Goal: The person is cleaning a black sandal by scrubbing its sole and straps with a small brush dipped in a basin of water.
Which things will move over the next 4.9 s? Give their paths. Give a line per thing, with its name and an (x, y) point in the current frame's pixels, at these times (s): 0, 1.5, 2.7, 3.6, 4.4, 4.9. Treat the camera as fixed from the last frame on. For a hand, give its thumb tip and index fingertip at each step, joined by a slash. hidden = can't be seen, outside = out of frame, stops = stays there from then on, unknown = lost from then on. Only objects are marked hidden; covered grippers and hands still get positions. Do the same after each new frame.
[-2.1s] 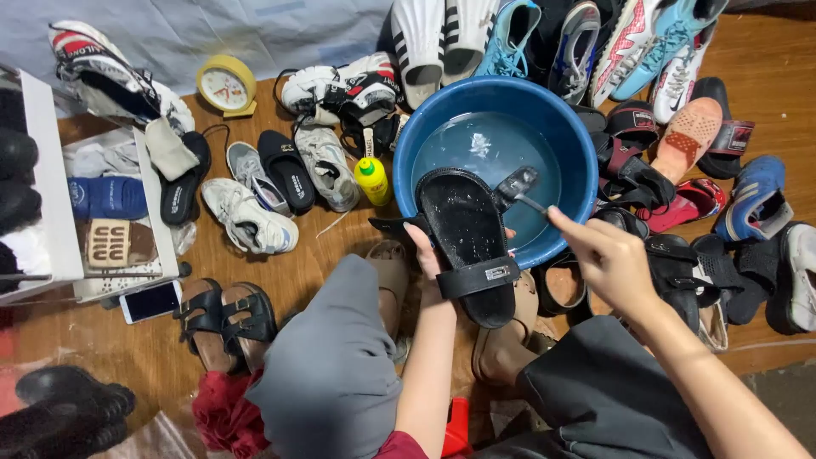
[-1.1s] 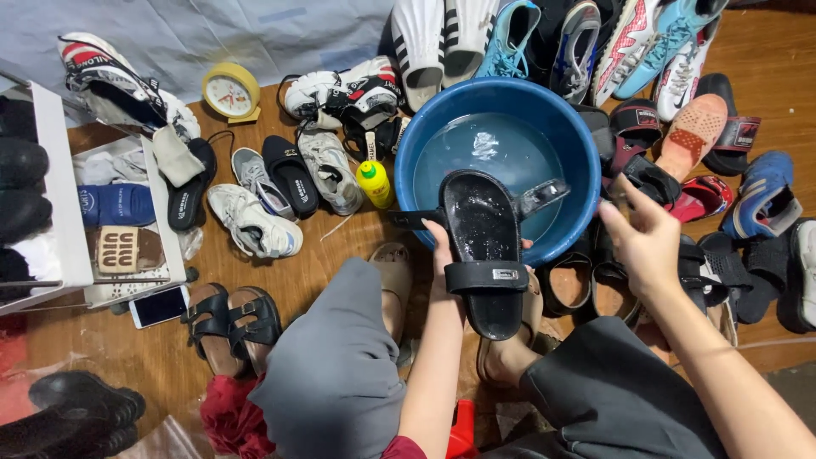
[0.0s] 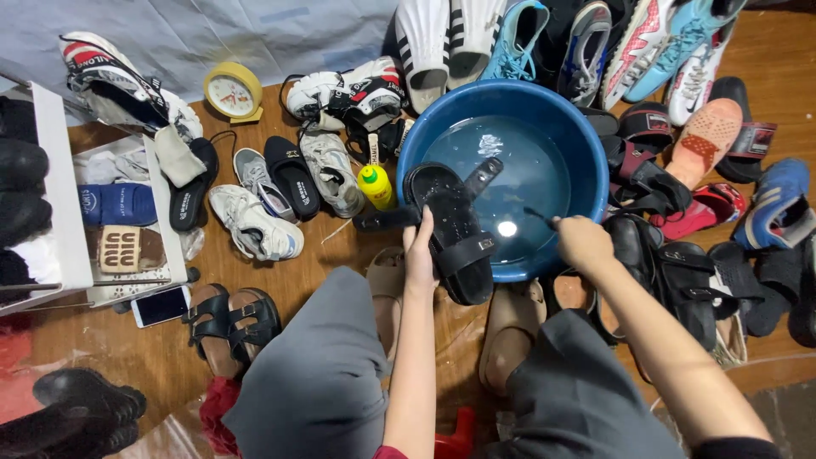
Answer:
black two-strap sandal: (450, 233) (480, 226) (495, 223) (491, 225) (501, 233) (498, 229)
small dark toothbrush: (544, 218) (526, 191) (525, 198) (539, 200) (537, 210) (518, 236)
left hand: (429, 199)/(420, 197) (442, 204)/(459, 208) (466, 188)/(473, 195) (460, 176)/(462, 187) (458, 194)/(483, 202) (467, 178)/(469, 194)
right hand: (556, 229)/(556, 232) (576, 194)/(550, 182) (578, 194)/(551, 200) (586, 215)/(563, 220) (590, 226)/(561, 209) (575, 228)/(552, 243)

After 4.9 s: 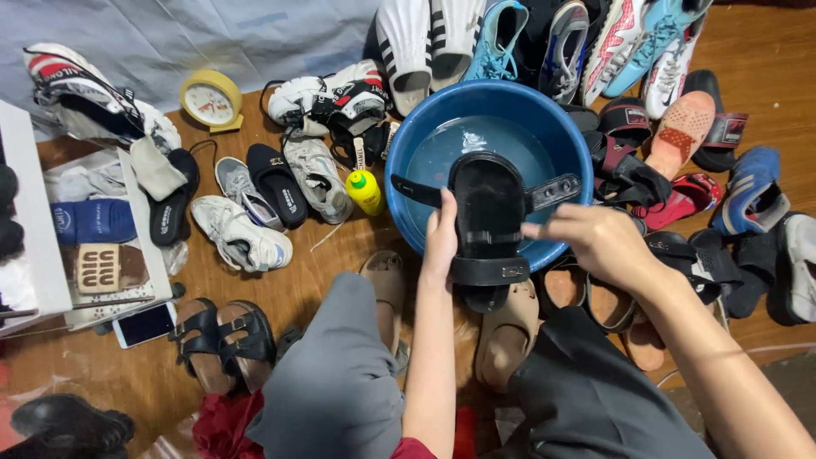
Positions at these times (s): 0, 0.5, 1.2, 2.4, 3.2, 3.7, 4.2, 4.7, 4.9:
black two-strap sandal: (487, 229) (486, 225) (474, 210) (453, 194) (459, 191) (460, 187) (467, 188) (471, 190) (462, 190)
small dark toothbrush: (507, 236) (529, 247) (521, 232) (514, 203) (500, 215) (504, 214) (517, 214) (499, 224) (528, 209)
left hand: (454, 181)/(457, 196) (445, 189)/(465, 197) (432, 198)/(449, 202) (409, 183)/(426, 178) (413, 182)/(429, 188) (415, 180)/(427, 181) (425, 180)/(434, 177) (434, 176)/(439, 177) (419, 175)/(440, 185)
right hand: (563, 225)/(541, 241) (595, 250)/(553, 238) (589, 235)/(545, 224) (567, 200)/(540, 195) (559, 206)/(531, 206) (563, 208)/(529, 204) (569, 209)/(540, 203) (545, 208)/(520, 222) (586, 204)/(553, 198)

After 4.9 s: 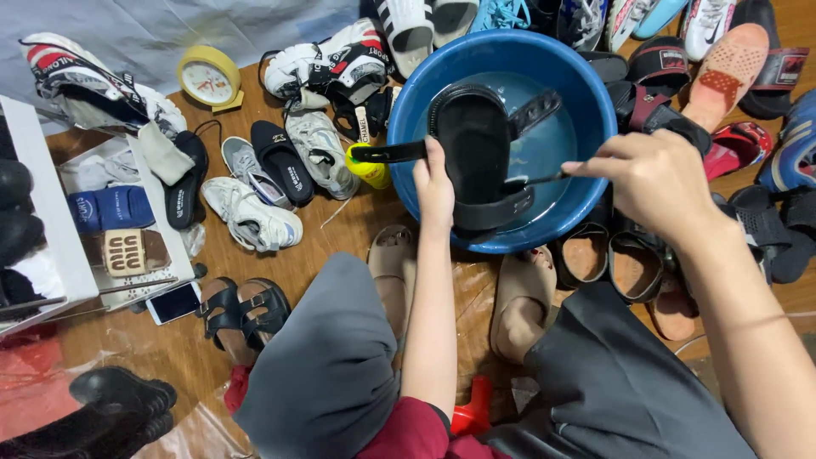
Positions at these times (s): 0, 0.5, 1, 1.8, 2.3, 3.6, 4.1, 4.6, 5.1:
black two-strap sandal: (476, 158) (496, 175) (518, 200) (511, 199) (517, 206) (518, 209) stops
small dark toothbrush: (546, 179) (676, 112) (547, 146) (527, 149) (541, 131) (525, 148) (538, 150) (522, 171) (525, 158)
left hand: (428, 144)/(453, 153) (439, 141)/(444, 117) (493, 156)/(509, 139) (504, 175)/(491, 130) (521, 181)/(495, 124) (521, 173)/(494, 136) (520, 174)/(488, 130) (533, 207)/(506, 133) (530, 202)/(505, 155)
right hand: (612, 172)/(575, 166) (615, 141)/(628, 115) (536, 155)/(545, 151) (523, 189)/(538, 176) (540, 170)/(550, 164) (541, 181)/(549, 171) (546, 188)/(556, 178) (563, 191)/(556, 175) (563, 189)/(560, 163)

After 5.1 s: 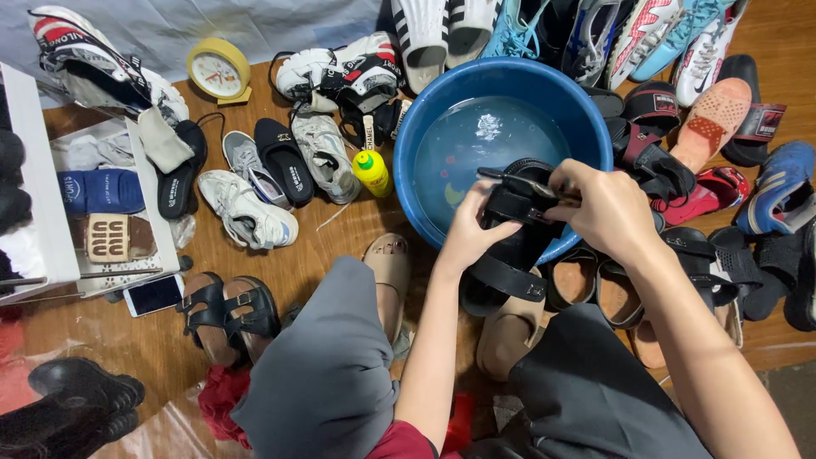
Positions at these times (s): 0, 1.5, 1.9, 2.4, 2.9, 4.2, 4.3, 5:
black two-strap sandal: (510, 237) (516, 233) (513, 230) (516, 234) (511, 242) (508, 227) (508, 227) (473, 209)
small dark toothbrush: (520, 182) (560, 183) (582, 175) (574, 165) (524, 216) (578, 152) (569, 153) (555, 210)
left hand: (521, 225)/(499, 178) (525, 189)/(489, 173) (515, 194)/(491, 169) (520, 195)/(499, 170) (520, 201)/(511, 187) (464, 192)/(512, 198) (464, 191)/(514, 196) (431, 175)/(496, 176)
right hand: (554, 215)/(552, 189) (537, 197)/(546, 195) (550, 202)/(571, 217) (535, 201)/(560, 179) (542, 204)/(533, 212) (543, 188)/(549, 178) (540, 199)/(550, 187) (591, 235)/(593, 198)

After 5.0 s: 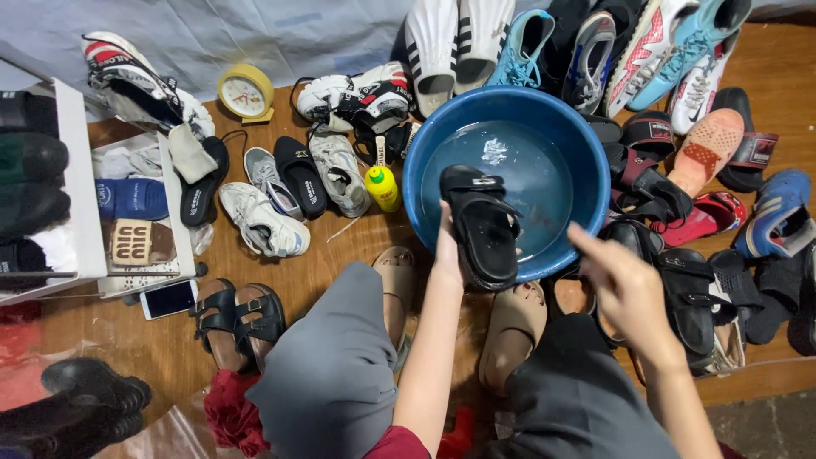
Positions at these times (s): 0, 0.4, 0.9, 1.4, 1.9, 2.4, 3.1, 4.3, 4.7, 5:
black two-strap sandal: (481, 224) (474, 182) (499, 139) (491, 160) (506, 172) (509, 175) (487, 169) (454, 161) (446, 162) (468, 152)
small dark toothbrush: (558, 227) (518, 234) (537, 216) (527, 252) (532, 255) (536, 232) (519, 258) (521, 215) (533, 219) (529, 215)
left hand: (442, 191)/(503, 195) (448, 161)/(508, 164) (453, 107)/(509, 114) (452, 134)/(508, 137) (465, 147)/(506, 148) (463, 129)/(515, 147) (443, 136)/(495, 148) (445, 132)/(447, 143) (422, 127)/(437, 139) (432, 116)/(472, 127)
right hand: (593, 251)/(595, 217) (540, 265)/(540, 224) (552, 270)/(548, 223) (555, 313)/(543, 267) (564, 318)/(548, 267) (574, 271)/(545, 236) (543, 328)/(537, 265) (534, 227)/(534, 220) (553, 229)/(541, 217) (572, 265)/(547, 223)

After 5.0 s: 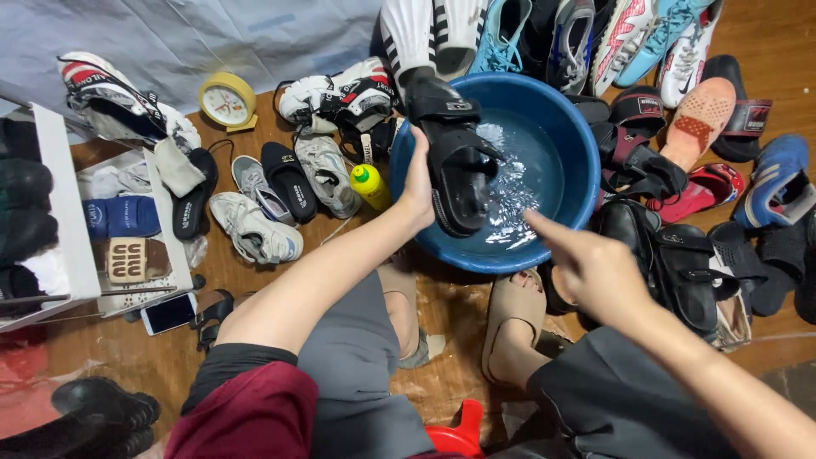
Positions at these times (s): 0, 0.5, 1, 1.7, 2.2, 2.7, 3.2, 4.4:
black two-strap sandal: (450, 153) (451, 135) (456, 138) (456, 135) (468, 141) (468, 151) (453, 144) (475, 131)
small dark toothbrush: (513, 208) (498, 208) (491, 194) (517, 179) (504, 186) (491, 188) (481, 195) (514, 172)
left hand: (409, 121)/(453, 128) (399, 112)/(450, 115) (410, 111)/(462, 115) (470, 126)/(451, 114) (467, 116)/(464, 124) (454, 114)/(445, 123) (435, 117)/(423, 117) (485, 156)/(470, 128)
right hand: (560, 254)/(531, 214) (534, 248)/(505, 219) (529, 233)/(496, 202) (540, 223)/(523, 183) (528, 232)/(504, 198) (525, 230)/(497, 199) (532, 235)/(488, 204) (532, 226)/(512, 184)

